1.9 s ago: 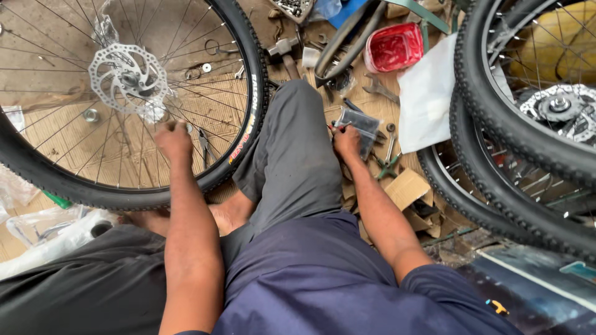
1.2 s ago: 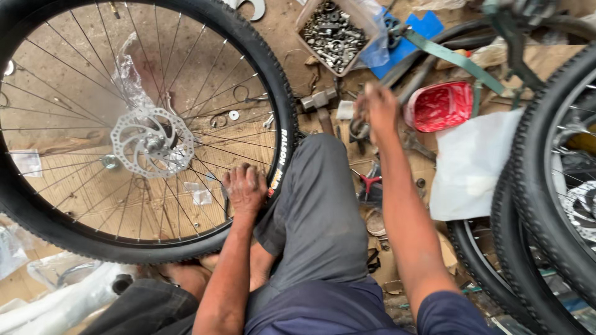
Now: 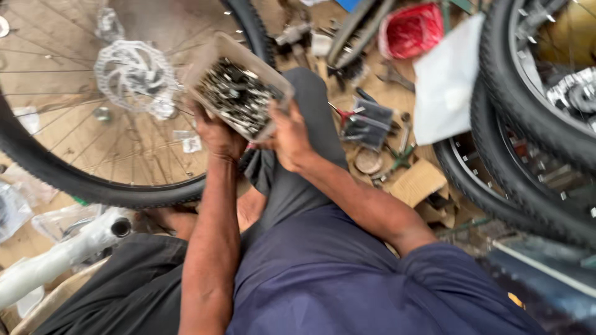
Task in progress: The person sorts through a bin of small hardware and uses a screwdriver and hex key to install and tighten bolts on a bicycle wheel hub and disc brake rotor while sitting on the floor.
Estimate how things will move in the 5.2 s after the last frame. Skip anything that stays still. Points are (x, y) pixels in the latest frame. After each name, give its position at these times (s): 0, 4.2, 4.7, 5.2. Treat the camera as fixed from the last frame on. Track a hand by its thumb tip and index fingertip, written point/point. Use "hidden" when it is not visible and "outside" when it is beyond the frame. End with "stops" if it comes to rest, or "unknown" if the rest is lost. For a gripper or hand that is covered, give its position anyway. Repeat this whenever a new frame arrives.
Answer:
clear plastic bin of nuts and bolts: (238, 89) hidden hidden outside
right hand: (275, 107)/(276, 95) (319, 64)/(336, 40) (375, 68)/(376, 60) (335, 54)/(334, 55)

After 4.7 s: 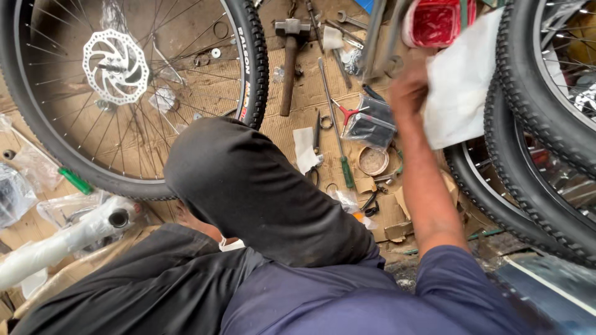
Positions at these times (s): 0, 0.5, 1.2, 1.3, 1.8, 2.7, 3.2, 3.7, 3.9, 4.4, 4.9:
clear plastic bin of nuts and bolts: hidden outside (152, 290) (157, 293) (149, 298) (221, 306) (269, 277) (273, 270) (277, 270) (274, 271) (273, 276)
right hand: (397, 67)/(399, 57) (352, 49)/(350, 49) (387, 198)/(387, 198) (389, 203)/(389, 202) (398, 204)/(396, 202) (374, 253)/(369, 251) (255, 331)/(229, 319) (255, 324)/(239, 321) (230, 290)/(207, 290) (232, 286)/(218, 287) (239, 287)/(212, 290)

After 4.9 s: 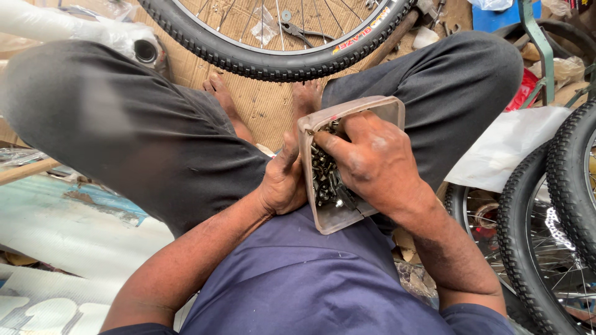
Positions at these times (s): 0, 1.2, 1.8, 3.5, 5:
clear plastic bin of nuts and bolts: (346, 166) (332, 155) (340, 111) hidden hidden
bicycle wheel with disc rotor: (277, 14) (277, 14) (277, 14) outside outside
small metal bolt: hidden (392, 175) hidden hidden outside
left hand: (285, 133)/(339, 130) (274, 141)/(335, 131) (321, 113)/(387, 88) (327, 62)/(321, 55) (327, 66)/(326, 61)
right hand: (336, 148)/(317, 132) (411, 174)/(393, 175) (422, 200)/(398, 159) outside outside

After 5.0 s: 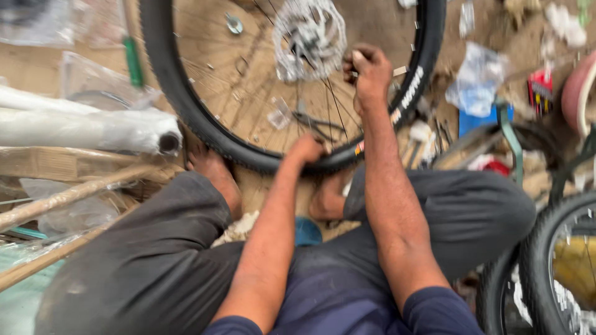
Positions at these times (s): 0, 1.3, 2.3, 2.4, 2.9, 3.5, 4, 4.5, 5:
red three-way hex key: (411, 191) (411, 191) (559, 190) (530, 177) (394, 101) (385, 93) (397, 96) (395, 129) (487, 141)
bicycle wheel with disc rotor: (300, 45) (302, 57) stops
small metal bolt: (355, 74) hidden hidden hidden hidden hidden (364, 97) (378, 118) hidden
left hand: (326, 150)/(325, 143) (303, 152)/(301, 136) (379, 121)/(376, 125) (406, 125)/(412, 138) (359, 100)/(364, 116) (352, 91)/(347, 113) (361, 85)/(354, 110) (376, 109)/(362, 130) (375, 119)/(375, 113)
right hand: (353, 56)/(353, 50) (385, 224)/(389, 218) (554, 189)/(553, 171) (533, 174)/(528, 154) (385, 105)/(393, 102) (380, 90)/(383, 94) (396, 93)/(395, 95) (398, 112)/(405, 118) (465, 130)/(454, 136)

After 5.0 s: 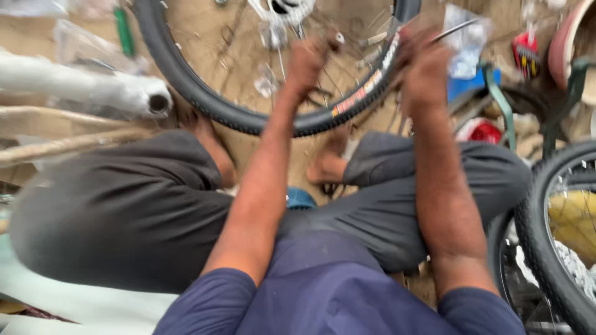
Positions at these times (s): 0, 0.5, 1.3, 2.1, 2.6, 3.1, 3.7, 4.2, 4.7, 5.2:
red three-way hex key: (430, 39) (419, 50) (407, 63) (302, 2) outside hidden hidden hidden hidden hidden
left hand: (327, 42)/(333, 46) (313, 88)/(305, 92) (316, 111)/(308, 107) (310, 107)/(304, 110) (310, 108)/(304, 110) (312, 106)/(305, 107) (310, 106)/(305, 107) (287, 57)/(286, 66) (274, 34)/(278, 50) (272, 39)/(279, 48)
right hand: (413, 39)/(406, 51) (361, 95)/(365, 90) (401, 66)/(403, 59) (296, 5)/(303, 4) (288, 5)/(293, 2) (291, 14)/(286, 15) (278, 12)/(277, 15) (287, 4)/outside (286, 8)/(280, 2) (282, 22)/(282, 15)

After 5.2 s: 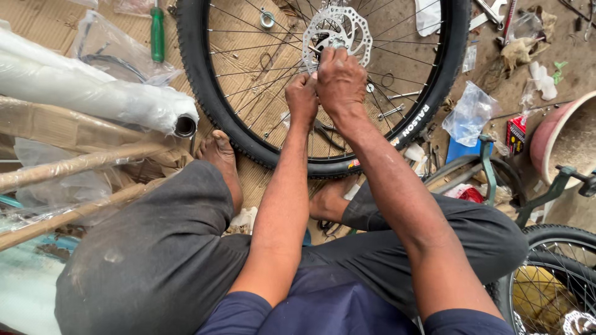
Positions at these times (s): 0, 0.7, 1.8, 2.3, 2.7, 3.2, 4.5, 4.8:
red three-way hex key: hidden (355, 61) (319, 105) (293, 102) stops
left hand: (314, 74)/(318, 84) (325, 44)/(349, 58) (322, 79)/(338, 75) (282, 80)/(294, 77) stops
right hand: (333, 65)/(336, 59) (366, 78)/(364, 63) (333, 97)/(336, 91) (343, 60)/(343, 53) (337, 58)/(340, 50) (340, 56)/(343, 50) (337, 59)/(337, 53) (337, 58)/(339, 53)

